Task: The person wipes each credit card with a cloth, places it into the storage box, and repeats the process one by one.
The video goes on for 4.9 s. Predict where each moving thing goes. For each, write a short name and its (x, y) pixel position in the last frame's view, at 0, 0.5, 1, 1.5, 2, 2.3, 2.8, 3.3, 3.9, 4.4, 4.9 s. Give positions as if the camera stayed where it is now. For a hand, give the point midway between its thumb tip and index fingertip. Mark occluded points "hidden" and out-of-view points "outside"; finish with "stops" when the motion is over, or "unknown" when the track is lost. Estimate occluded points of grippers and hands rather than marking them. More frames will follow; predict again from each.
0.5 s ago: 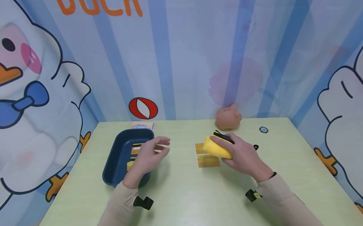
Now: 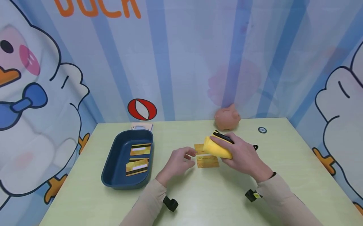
yellow cloth with black trim: (217, 146) (217, 146) (216, 146) (215, 147) (215, 147) (215, 147) (211, 147) (203, 149) (199, 149) stops
left hand: (194, 154) (199, 157) (199, 159) (198, 161) (199, 162) (198, 160) (196, 156) (194, 148) (194, 146) (194, 145) (192, 144)
right hand: (213, 145) (214, 145) (212, 145) (212, 146) (212, 146) (211, 146) (207, 146) (200, 148) (196, 148) stops

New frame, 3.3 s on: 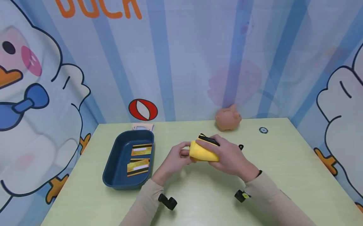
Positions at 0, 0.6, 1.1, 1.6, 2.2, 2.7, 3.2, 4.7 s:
yellow cloth with black trim: (204, 149) (200, 150) (199, 149) (199, 149) (203, 149) (208, 149) (213, 148) (214, 145)
left hand: (194, 148) (195, 147) (195, 145) (192, 144) (189, 143) (186, 142) (185, 142) (188, 147)
right hand: (201, 148) (197, 148) (195, 148) (198, 150) (200, 149) (204, 149) (209, 147) (211, 144)

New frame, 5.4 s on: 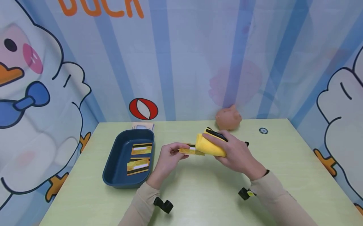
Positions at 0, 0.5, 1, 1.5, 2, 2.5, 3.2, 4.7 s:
yellow cloth with black trim: (210, 143) (209, 143) (199, 145) (197, 148) (196, 149) (198, 150) (203, 149) (207, 148)
gold credit card: (192, 150) (192, 148) hidden hidden hidden (184, 149) (186, 148) (176, 143)
left hand: (187, 147) (189, 146) (191, 144) (193, 144) (192, 145) (188, 145) (184, 141) (172, 139)
right hand: (207, 143) (206, 142) (197, 144) (191, 149) (192, 150) (196, 149) (200, 149) (203, 147)

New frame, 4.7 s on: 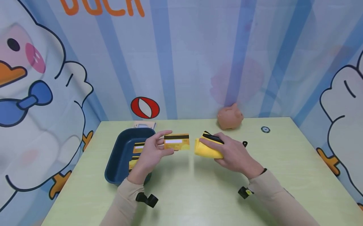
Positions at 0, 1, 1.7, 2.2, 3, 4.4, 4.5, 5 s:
yellow cloth with black trim: (209, 147) (215, 148) (216, 148) (217, 148) (217, 148) (219, 146) stops
gold credit card: (177, 142) (136, 144) (138, 168) (137, 173) stops
left hand: (174, 138) (135, 137) (139, 156) (141, 162) (143, 160) (188, 144) (189, 144) (194, 145)
right hand: (205, 146) (211, 147) (213, 147) (213, 147) stops

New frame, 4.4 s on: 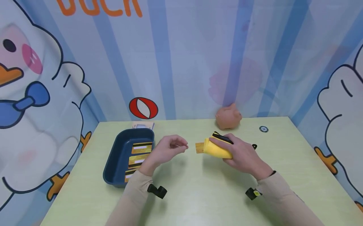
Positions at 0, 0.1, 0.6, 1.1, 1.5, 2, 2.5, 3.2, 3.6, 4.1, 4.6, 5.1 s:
yellow cloth with black trim: (217, 146) (217, 146) (218, 146) (219, 146) (217, 147) (216, 148) (215, 148) (215, 149) (214, 149) (212, 147) (204, 145) (199, 144)
gold credit card: (201, 148) (201, 148) (201, 148) (202, 147) (202, 148) (200, 149) (199, 149) (199, 150) (197, 149) (194, 148) stops
left hand: (186, 144) (188, 144) (192, 145) (196, 144) (197, 146) (197, 148) (196, 148) (195, 147) (191, 145) (189, 145) (191, 143) (195, 141)
right hand: (214, 145) (214, 146) (214, 146) (214, 145) (214, 146) (212, 147) (211, 147) (211, 148) (210, 147) (208, 146) (201, 144) (194, 145)

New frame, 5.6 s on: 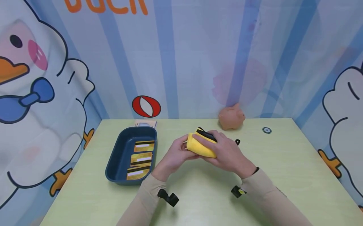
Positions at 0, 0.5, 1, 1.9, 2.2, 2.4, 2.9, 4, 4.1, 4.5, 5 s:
yellow cloth with black trim: (201, 144) (205, 144) (210, 144) (216, 143) (216, 142) (217, 141) (217, 141) (214, 138) (214, 138) (208, 140) (200, 144)
left hand: (198, 140) (193, 137) (188, 136) (185, 134) (186, 135) (186, 137) (188, 138) (193, 142) (193, 142) stops
right hand: (196, 144) (200, 145) (206, 143) (212, 142) (211, 142) (210, 141) (210, 140) (208, 137) (207, 137) (202, 139) (195, 145)

